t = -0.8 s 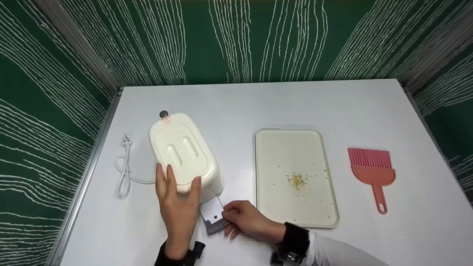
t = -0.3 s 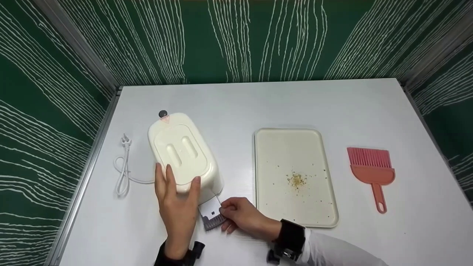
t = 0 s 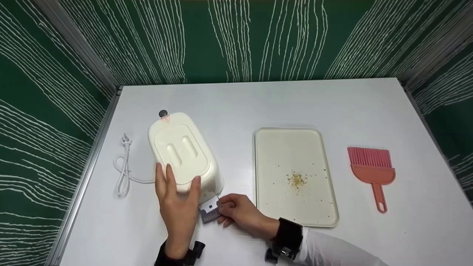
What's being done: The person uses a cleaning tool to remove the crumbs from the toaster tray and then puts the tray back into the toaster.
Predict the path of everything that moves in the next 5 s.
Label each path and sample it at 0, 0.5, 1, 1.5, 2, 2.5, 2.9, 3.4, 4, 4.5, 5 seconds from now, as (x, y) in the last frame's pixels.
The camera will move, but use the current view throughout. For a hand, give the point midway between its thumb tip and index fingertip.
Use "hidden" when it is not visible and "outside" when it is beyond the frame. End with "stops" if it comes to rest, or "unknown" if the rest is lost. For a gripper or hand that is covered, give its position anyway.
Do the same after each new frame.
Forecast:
toaster crumb tray with gray handle: (211, 211) (209, 206) (209, 204) stops

